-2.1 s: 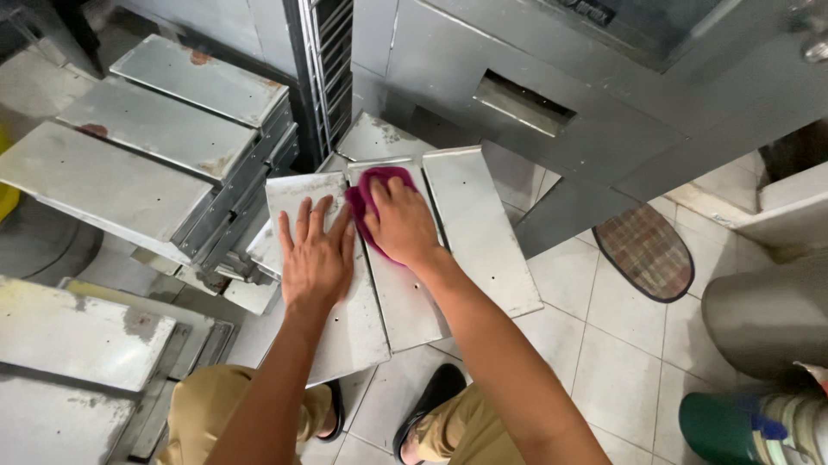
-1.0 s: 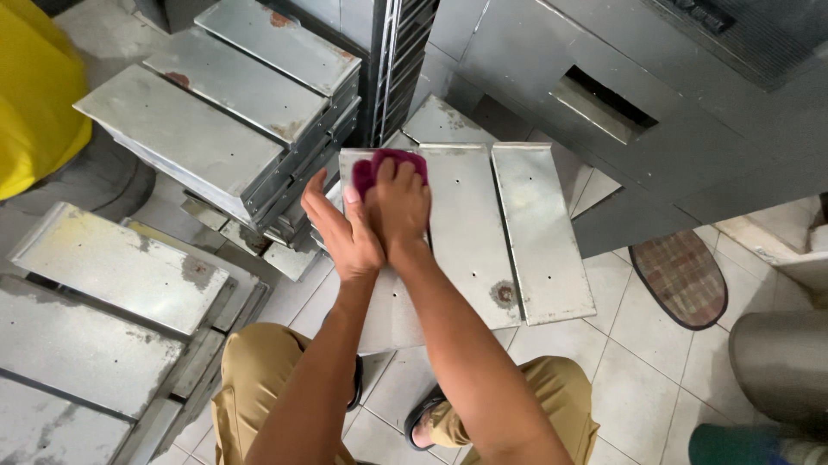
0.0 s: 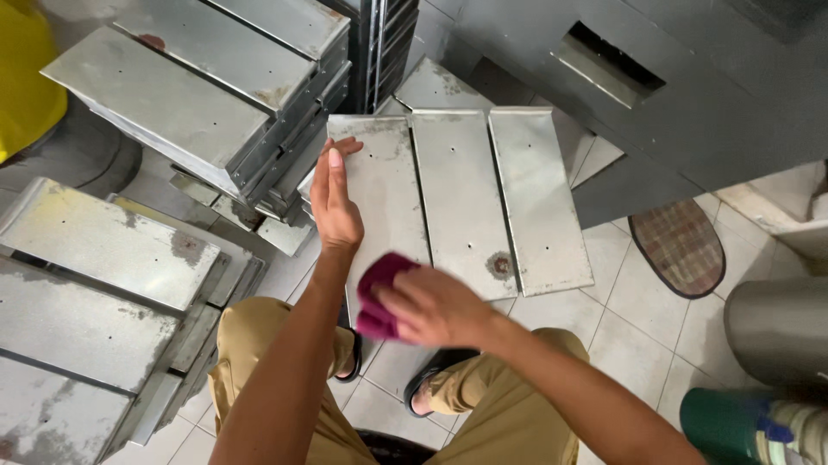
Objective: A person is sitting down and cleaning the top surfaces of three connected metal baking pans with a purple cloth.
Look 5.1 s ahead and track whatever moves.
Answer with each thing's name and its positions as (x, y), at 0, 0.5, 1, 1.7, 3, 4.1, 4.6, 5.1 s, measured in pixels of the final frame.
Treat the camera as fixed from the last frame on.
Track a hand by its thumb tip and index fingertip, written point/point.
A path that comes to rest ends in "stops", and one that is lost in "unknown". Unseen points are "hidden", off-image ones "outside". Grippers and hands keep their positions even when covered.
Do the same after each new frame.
purple cloth: (386, 294) (475, 255) (523, 272) (555, 251) (533, 231) (566, 301) (619, 295) (516, 313)
left hand: (332, 154)/(360, 146) (439, 190)/(405, 154) (439, 199)/(431, 169) (455, 226)/(440, 168) (455, 221)/(438, 168) stops
right hand: (384, 319)/(369, 294) (473, 276)/(476, 244) (518, 291)/(532, 261) (549, 261)/(564, 235) (513, 248)/(514, 216) (575, 296)/(581, 283) (636, 298)/(638, 298) (524, 312)/(536, 301)

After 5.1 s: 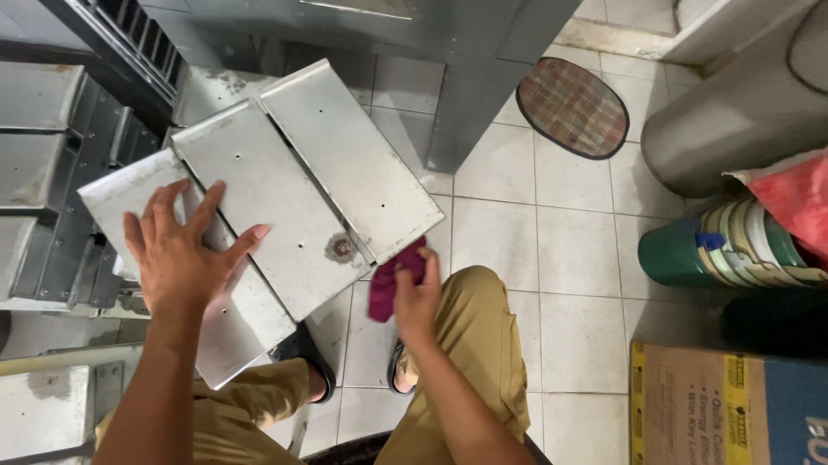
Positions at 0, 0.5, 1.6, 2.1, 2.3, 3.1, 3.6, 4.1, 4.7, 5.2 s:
purple cloth: (397, 276) (440, 264) (409, 233) (447, 210) (408, 243) (418, 220) (479, 192) (415, 203) (359, 219) (397, 168)
right hand: (403, 271)/(410, 255) (450, 251)/(457, 243) (403, 260)/(397, 232) (449, 208)/(451, 196) (411, 259)/(401, 232) (417, 235)/(418, 210) (481, 188)/(483, 159) (422, 215)/(406, 191) (363, 235)/(342, 211) (401, 179)/(388, 157)

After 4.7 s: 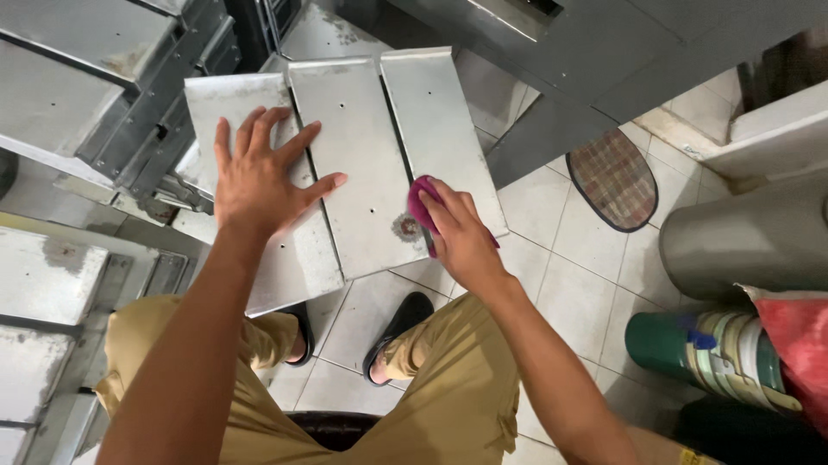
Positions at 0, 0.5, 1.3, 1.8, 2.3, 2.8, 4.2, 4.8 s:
purple cloth: (432, 207) (475, 173) (441, 132) (400, 106) (415, 80) (419, 76) (448, 74) (430, 78)
right hand: (430, 223)/(419, 194) (474, 184)/(470, 159) (437, 151)/(439, 120) (379, 128)/(381, 96) (413, 101)/(403, 65) (427, 95)/(416, 59) (443, 88)/(455, 62) (426, 98)/(431, 63)

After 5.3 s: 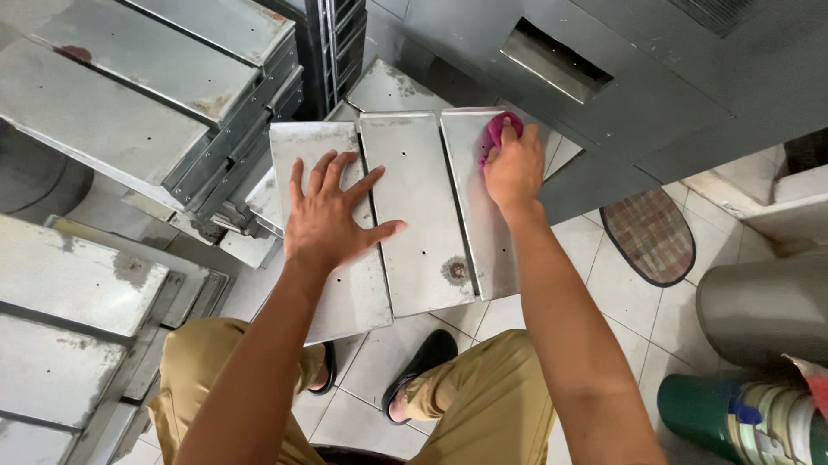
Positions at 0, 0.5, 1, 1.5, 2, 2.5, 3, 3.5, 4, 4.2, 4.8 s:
purple cloth: (499, 133) (490, 136) (453, 133) (470, 136) (502, 137) (498, 156) (498, 164) (461, 180) (496, 180) (463, 197) (477, 223)
left hand: (403, 228)/(383, 171) (403, 227)/(384, 171) (401, 228)/(384, 172) (403, 227)/(384, 171) (405, 228)/(383, 171) (403, 228)/(382, 172) (403, 228)/(383, 172) (401, 226)/(382, 171) (393, 215)/(379, 173) (390, 215)/(378, 173) (387, 206)/(379, 174)
right hand: (496, 151)/(506, 122) (484, 158)/(496, 125) (454, 154)/(451, 118) (470, 157)/(470, 124) (498, 156)/(504, 125) (493, 178)/(503, 143) (497, 181)/(505, 151) (457, 198)/(456, 166) (496, 203)/(502, 168) (464, 221)/(461, 180) (473, 251)/(476, 208)

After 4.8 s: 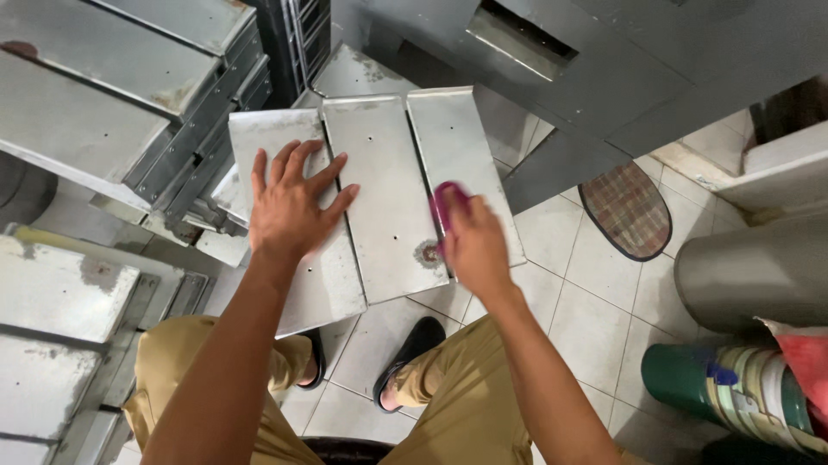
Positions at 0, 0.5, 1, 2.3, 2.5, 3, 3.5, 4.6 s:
purple cloth: (450, 205) (480, 219) (458, 248) (480, 275) (518, 263) (462, 228) (474, 159) (423, 113)
right hand: (448, 233)/(447, 191) (476, 242)/(480, 204) (458, 273)/(451, 237) (475, 301)/(479, 262) (513, 282)/(520, 247) (460, 253)/(459, 214) (471, 176)/(477, 145) (424, 133)/(420, 98)

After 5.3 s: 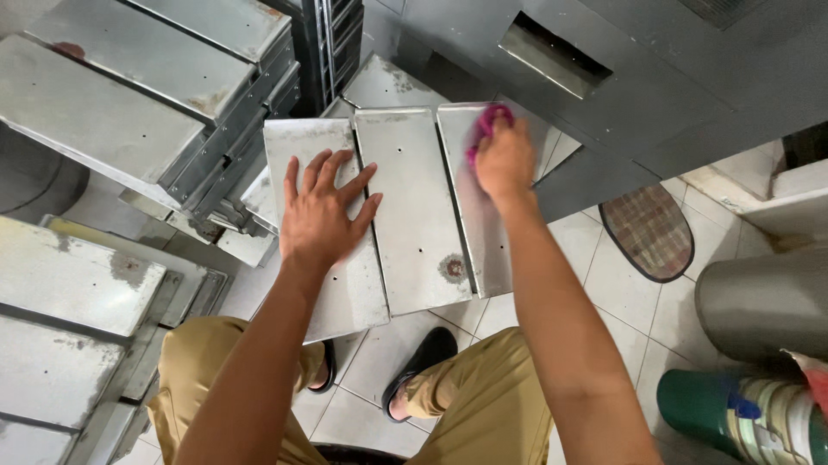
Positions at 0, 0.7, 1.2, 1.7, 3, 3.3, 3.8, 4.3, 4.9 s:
purple cloth: (492, 128) (392, 131) (378, 132) (415, 129) (369, 131) (383, 135) (382, 153) (406, 140) (427, 144)
left hand: (380, 198)/(375, 171) (371, 192)/(366, 162) (366, 189)/(364, 171) (362, 187)/(366, 170) (354, 195)/(365, 177) (351, 195)/(355, 179) (349, 190)/(346, 180) stops
right hand: (487, 140)/(495, 117) (385, 154)/(394, 115) (380, 153)/(370, 120) (412, 149)/(419, 116) (375, 157)/(363, 122) (384, 152)/(383, 120) (387, 175)/(378, 139) (401, 160)/(413, 124) (425, 164)/(432, 132)

